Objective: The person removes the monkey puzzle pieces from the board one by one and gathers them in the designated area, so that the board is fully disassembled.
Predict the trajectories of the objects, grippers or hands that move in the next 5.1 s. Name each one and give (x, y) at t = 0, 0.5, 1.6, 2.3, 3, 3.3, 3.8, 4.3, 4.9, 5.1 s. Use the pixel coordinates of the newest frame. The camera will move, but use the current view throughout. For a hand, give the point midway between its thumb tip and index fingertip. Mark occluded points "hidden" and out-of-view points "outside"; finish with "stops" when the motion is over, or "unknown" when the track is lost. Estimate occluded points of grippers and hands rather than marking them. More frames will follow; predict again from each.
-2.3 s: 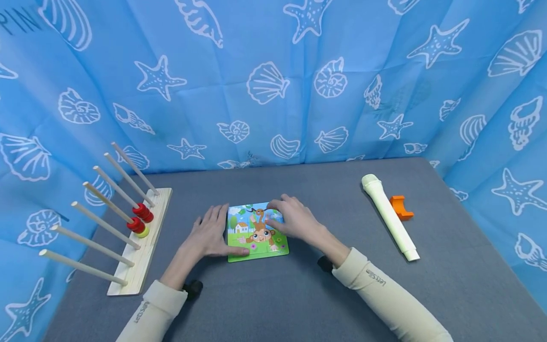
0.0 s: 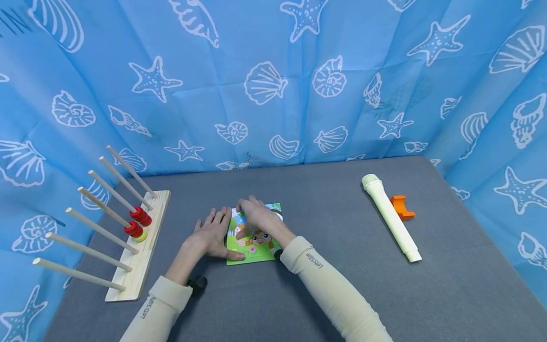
corner puzzle piece with green leaves: (239, 217) (239, 217) (241, 215) (240, 215) (257, 203) (275, 200) (291, 202) stops
right hand: (242, 226) (242, 226) (240, 222) (241, 217) (260, 205) (278, 201) (295, 204) stops

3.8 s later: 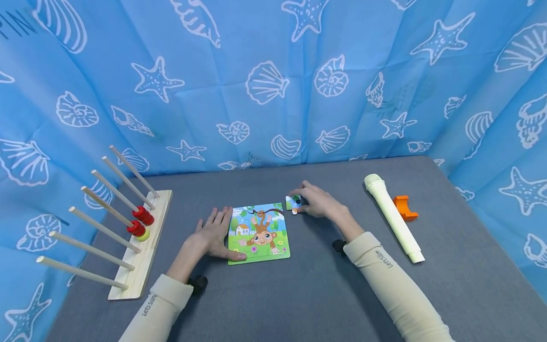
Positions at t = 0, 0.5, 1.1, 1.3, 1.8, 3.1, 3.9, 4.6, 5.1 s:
right hand: (297, 204) (297, 205) (296, 205) (296, 203) (287, 199) (254, 223) stops

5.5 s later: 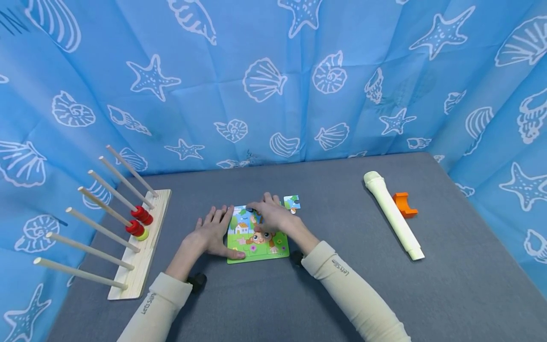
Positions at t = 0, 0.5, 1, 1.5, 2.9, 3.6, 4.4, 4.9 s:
puzzle piece with monkey tail: (255, 214) (254, 212) (257, 210) (280, 200) (311, 199) (308, 199) (315, 199) (315, 199)
right hand: (254, 218) (256, 216) (258, 212) (283, 201) (313, 200) (305, 198) (276, 209) (271, 217)

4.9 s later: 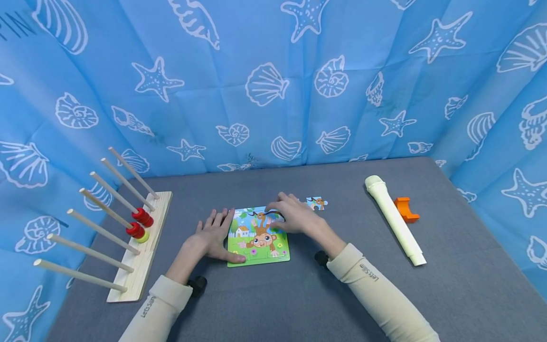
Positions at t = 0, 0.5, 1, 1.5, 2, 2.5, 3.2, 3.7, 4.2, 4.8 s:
corner puzzle piece with curved branch: (273, 216) (273, 218) (273, 218) (271, 216) (271, 216) (270, 215) (280, 207) (320, 198) (337, 200) (337, 200)
right hand: (272, 220) (272, 227) (272, 227) (270, 220) (274, 216) (274, 216) (281, 208) (321, 198) (340, 200) (336, 202)

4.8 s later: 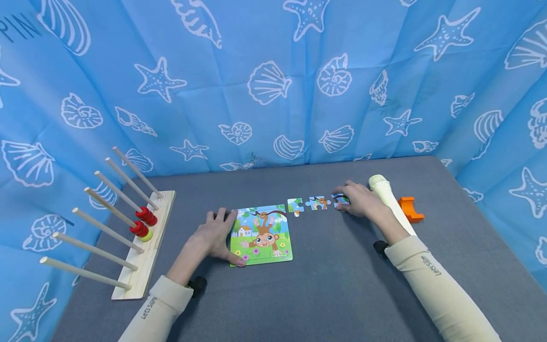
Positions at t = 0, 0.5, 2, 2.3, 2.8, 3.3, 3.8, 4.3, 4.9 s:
puzzle piece with house: (244, 235) (244, 235) (244, 235) (244, 235) (243, 234) (243, 234) (243, 234) (244, 232) (277, 224)
right hand: (339, 202) (333, 198) (244, 240) (245, 240) (246, 240) (245, 238) (245, 239) (246, 237) (280, 228)

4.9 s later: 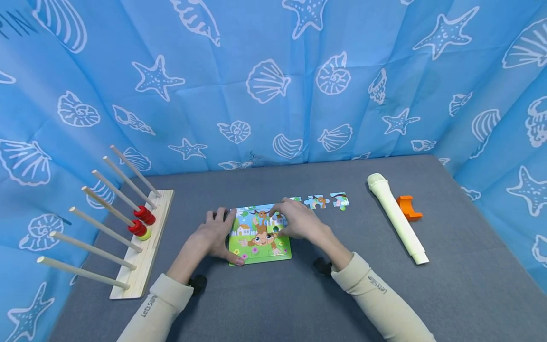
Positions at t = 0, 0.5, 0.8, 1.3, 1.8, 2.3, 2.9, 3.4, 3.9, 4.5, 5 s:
puzzle piece with house: (276, 223) (299, 224) stops
right hand: (279, 227) (302, 226) (302, 227) (292, 225) (266, 233) (258, 235) (258, 236) (261, 233) stops

